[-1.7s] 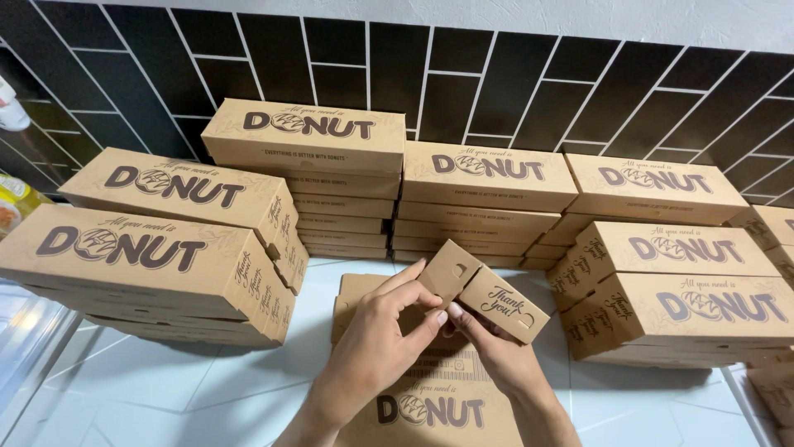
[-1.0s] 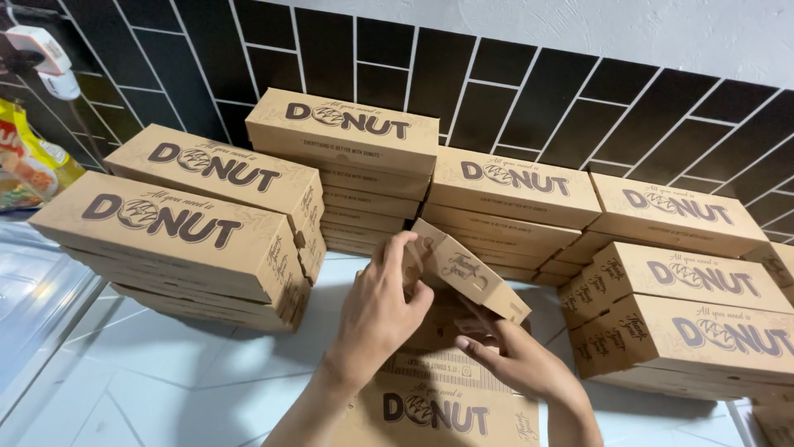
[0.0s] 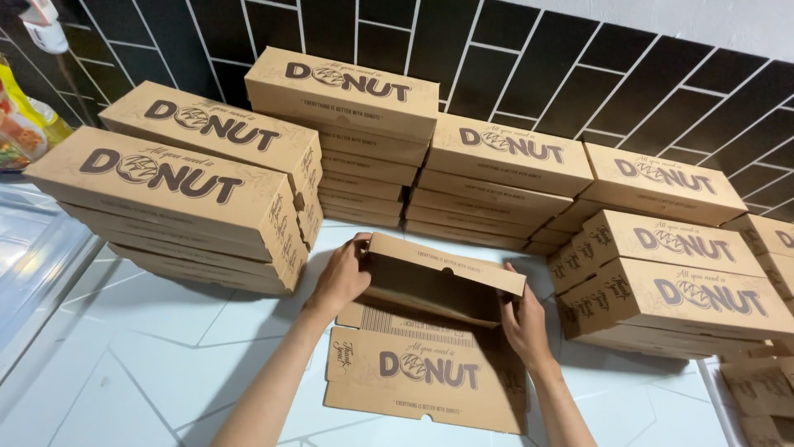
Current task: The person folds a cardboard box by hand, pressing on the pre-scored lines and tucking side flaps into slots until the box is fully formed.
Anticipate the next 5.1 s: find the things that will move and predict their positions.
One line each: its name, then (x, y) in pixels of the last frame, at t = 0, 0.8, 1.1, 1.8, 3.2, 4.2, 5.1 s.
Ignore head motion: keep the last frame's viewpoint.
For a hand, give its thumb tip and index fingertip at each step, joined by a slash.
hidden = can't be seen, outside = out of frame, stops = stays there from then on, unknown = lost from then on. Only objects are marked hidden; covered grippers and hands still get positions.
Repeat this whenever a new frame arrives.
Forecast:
brown cardboard donut box: (440, 281) (448, 283) (450, 277) (436, 279) (446, 293) (445, 305) (418, 298)
left hand: (358, 278)/(367, 243) (359, 267)/(382, 242) (356, 268)/(385, 234) (364, 262)/(378, 243) (407, 297)/(386, 271) (387, 312)/(399, 280) (393, 341)/(387, 295)
right hand: (504, 294)/(508, 265) (522, 293)/(515, 264) (516, 304)/(522, 264) (491, 311)/(500, 276) (504, 300)/(515, 274) (509, 330)/(528, 293) (513, 352)/(523, 316)

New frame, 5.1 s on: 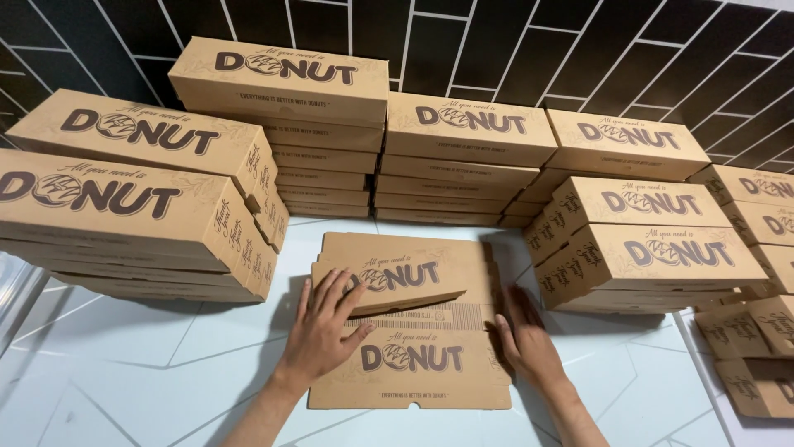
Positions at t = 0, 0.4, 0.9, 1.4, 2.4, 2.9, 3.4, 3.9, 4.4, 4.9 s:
brown cardboard donut box: (395, 281) (390, 281) (420, 287) (529, 130) (499, 114) stops
left hand: (375, 325)/(365, 281) (351, 324)/(309, 255) (353, 322)/(337, 271) (466, 175)/(431, 107) (508, 173)/(545, 142) (576, 201)/(597, 168) (505, 361)/(521, 304) (377, 418)/(369, 356) (377, 404)/(376, 369) (369, 386)/(360, 379)
right hand: (496, 322)/(503, 285) (513, 327)/(507, 297) (511, 329)/(505, 301) (515, 326)/(511, 304) (509, 328)/(509, 301) (515, 331)/(513, 305) (511, 331)/(511, 298) (473, 425)/(471, 347) (483, 406)/(473, 377) (505, 405)/(491, 373)

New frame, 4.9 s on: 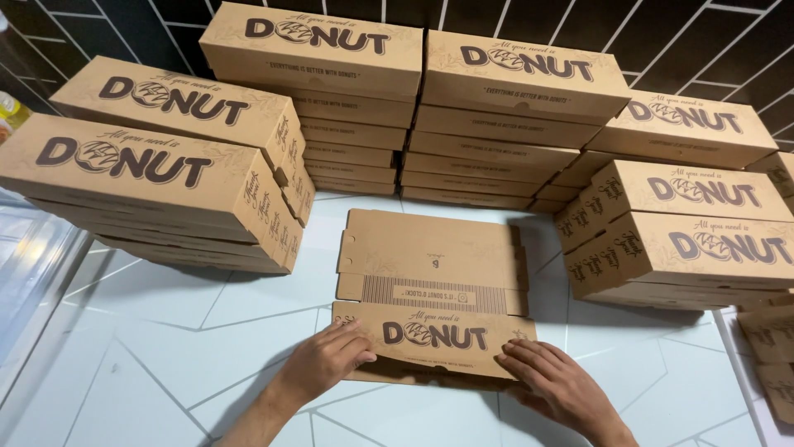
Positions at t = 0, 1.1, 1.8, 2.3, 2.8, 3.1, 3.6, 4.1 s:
flat cardboard donut box blank: (434, 296) (489, 302) (439, 307) (435, 302) (434, 308) (431, 309) (428, 306) (425, 303)
left hand: (373, 359)/(366, 351) (364, 314)/(372, 292) (429, 315)/(415, 267) (426, 254)/(418, 215) (439, 260)/(430, 234) (417, 271)/(426, 238) (411, 257)/(397, 227) (408, 261)/(408, 228)
right hand: (512, 387)/(499, 355) (617, 348)/(601, 311) (506, 258)/(530, 230) (429, 339)/(433, 293) (428, 332)/(434, 290) (427, 273)/(436, 241) (476, 258)/(501, 239) (455, 263)/(462, 235)

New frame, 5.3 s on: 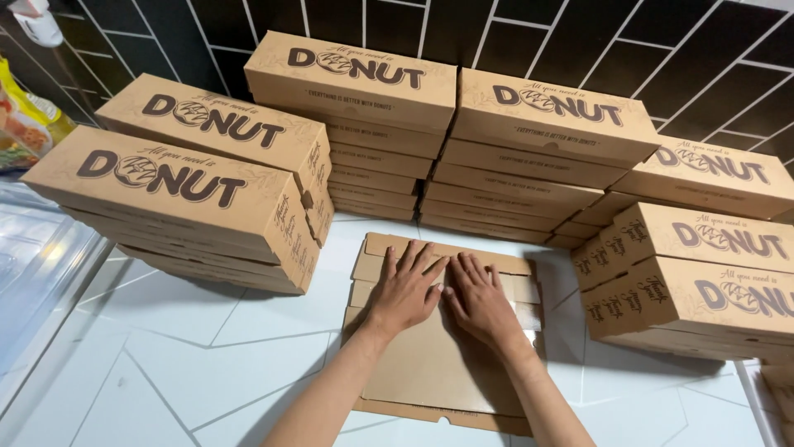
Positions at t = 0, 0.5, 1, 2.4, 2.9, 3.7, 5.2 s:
flat cardboard donut box blank: (443, 327) (452, 328) (448, 327) (451, 322) (451, 308) (453, 312) (457, 315)
left hand: (439, 288)/(446, 259) (433, 278)/(435, 256) (436, 279)/(435, 260) (422, 269)/(417, 240) (417, 254)/(423, 247) (452, 311)/(451, 275) (444, 313)/(436, 270)
right hand: (448, 290)/(454, 258) (505, 293)/(521, 266) (474, 316)/(477, 272) (510, 310)/(529, 271) (472, 330)/(474, 302) (457, 313)/(465, 277) (498, 326)/(524, 284)

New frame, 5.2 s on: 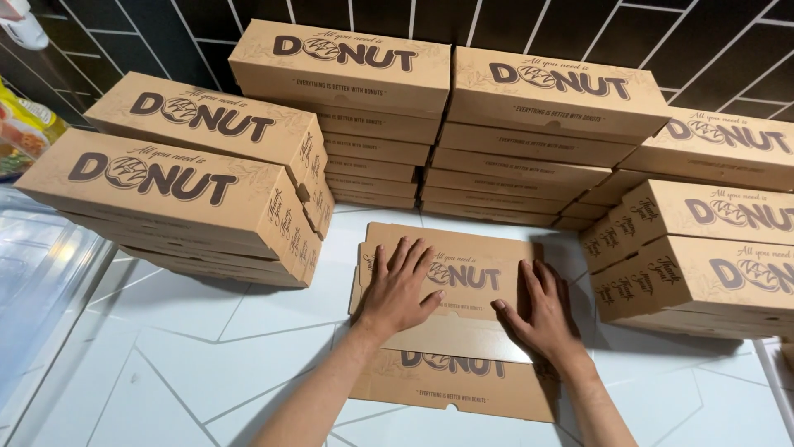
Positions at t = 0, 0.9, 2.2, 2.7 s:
left hand: (441, 294)/(432, 251) (435, 288)/(434, 251) (414, 273)/(410, 243) (436, 288)/(432, 251)
right hand: (499, 305)/(524, 262) (449, 295)/(463, 258) (486, 286)/(508, 259) (463, 292)/(482, 256)

